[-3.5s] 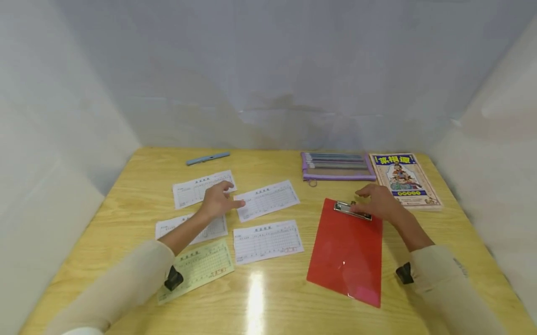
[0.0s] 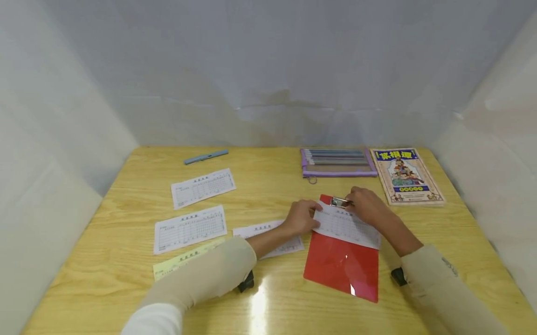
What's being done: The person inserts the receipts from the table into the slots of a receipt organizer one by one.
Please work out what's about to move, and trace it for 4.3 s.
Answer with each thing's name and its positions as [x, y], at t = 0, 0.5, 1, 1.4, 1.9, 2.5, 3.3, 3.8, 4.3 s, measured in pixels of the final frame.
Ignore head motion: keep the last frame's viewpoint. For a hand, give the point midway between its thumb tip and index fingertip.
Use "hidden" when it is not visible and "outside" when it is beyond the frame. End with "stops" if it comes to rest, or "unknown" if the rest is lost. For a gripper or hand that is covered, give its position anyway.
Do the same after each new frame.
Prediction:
left hand: [311, 215] [313, 213] [313, 212] [314, 209] [314, 207] [310, 206] [238, 188] [184, 181] [177, 192]

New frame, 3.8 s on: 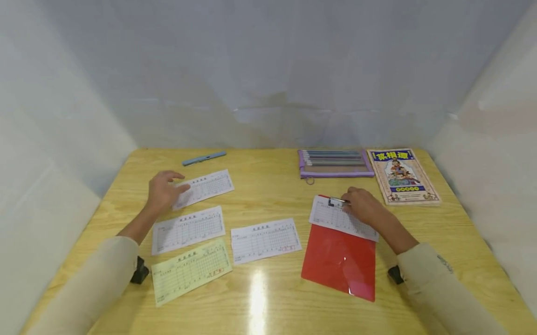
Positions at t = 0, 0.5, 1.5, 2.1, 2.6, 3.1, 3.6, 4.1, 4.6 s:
white paper receipt: [202, 189] [201, 188] [232, 177] [296, 211] [326, 226] [342, 228] [345, 227] stops
left hand: [183, 182] [176, 193] [204, 173] [267, 196] [294, 212] [308, 215] stops

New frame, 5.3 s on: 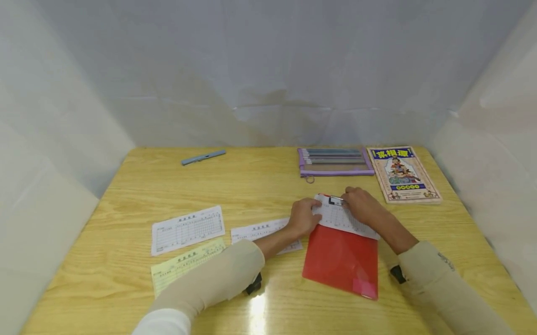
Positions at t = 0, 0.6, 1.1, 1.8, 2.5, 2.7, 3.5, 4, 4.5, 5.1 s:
white paper receipt: [188, 229] [188, 229] [188, 229] [188, 229] [196, 227] [196, 226] [205, 208] [242, 184] [299, 212] [334, 220]
left hand: [312, 207] [304, 204] [237, 197] [165, 223] [164, 230] [165, 228] [176, 208] [213, 184] [270, 201] [301, 210]

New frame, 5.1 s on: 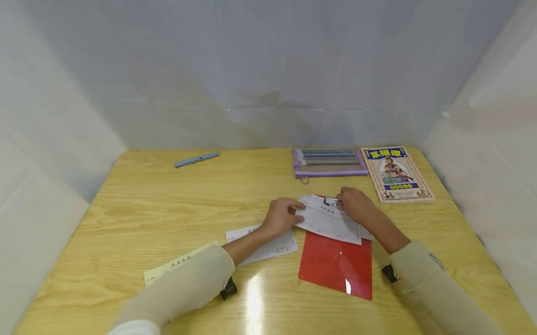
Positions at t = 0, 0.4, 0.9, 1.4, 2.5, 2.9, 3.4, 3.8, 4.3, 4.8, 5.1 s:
white paper receipt: [329, 221] [339, 227] [340, 225] [340, 224] [340, 218] stops
left hand: [296, 211] [305, 216] [307, 216] [308, 215] [309, 210] [309, 209] [285, 203] [247, 217] [230, 234] [233, 240] [233, 237]

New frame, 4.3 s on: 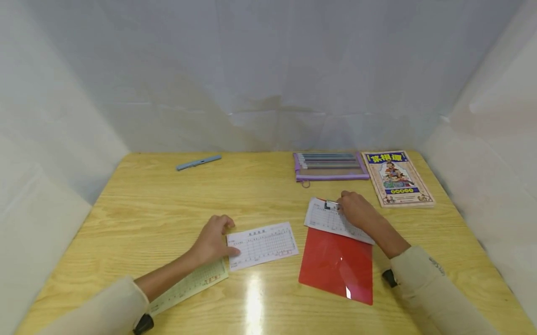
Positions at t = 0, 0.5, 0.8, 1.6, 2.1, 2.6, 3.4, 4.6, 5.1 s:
white paper receipt: [262, 246] [263, 243] [263, 241] [260, 221] [275, 212] [312, 225] [339, 230] [341, 227] [341, 223]
left hand: [231, 236] [234, 243] [234, 240] [232, 218] [246, 207] [281, 215] [307, 220] [309, 218] [310, 215]

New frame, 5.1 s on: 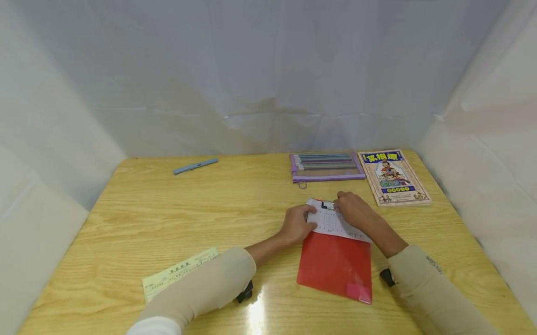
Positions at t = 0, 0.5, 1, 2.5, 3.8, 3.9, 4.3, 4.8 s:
yellow paper receipt: [178, 270] [178, 270] [178, 270] [185, 281] [205, 241] [216, 239] [260, 229] [309, 227]
left hand: [307, 216] [308, 214] [291, 214] [169, 277] [187, 240] [197, 236] [239, 226] [284, 218]

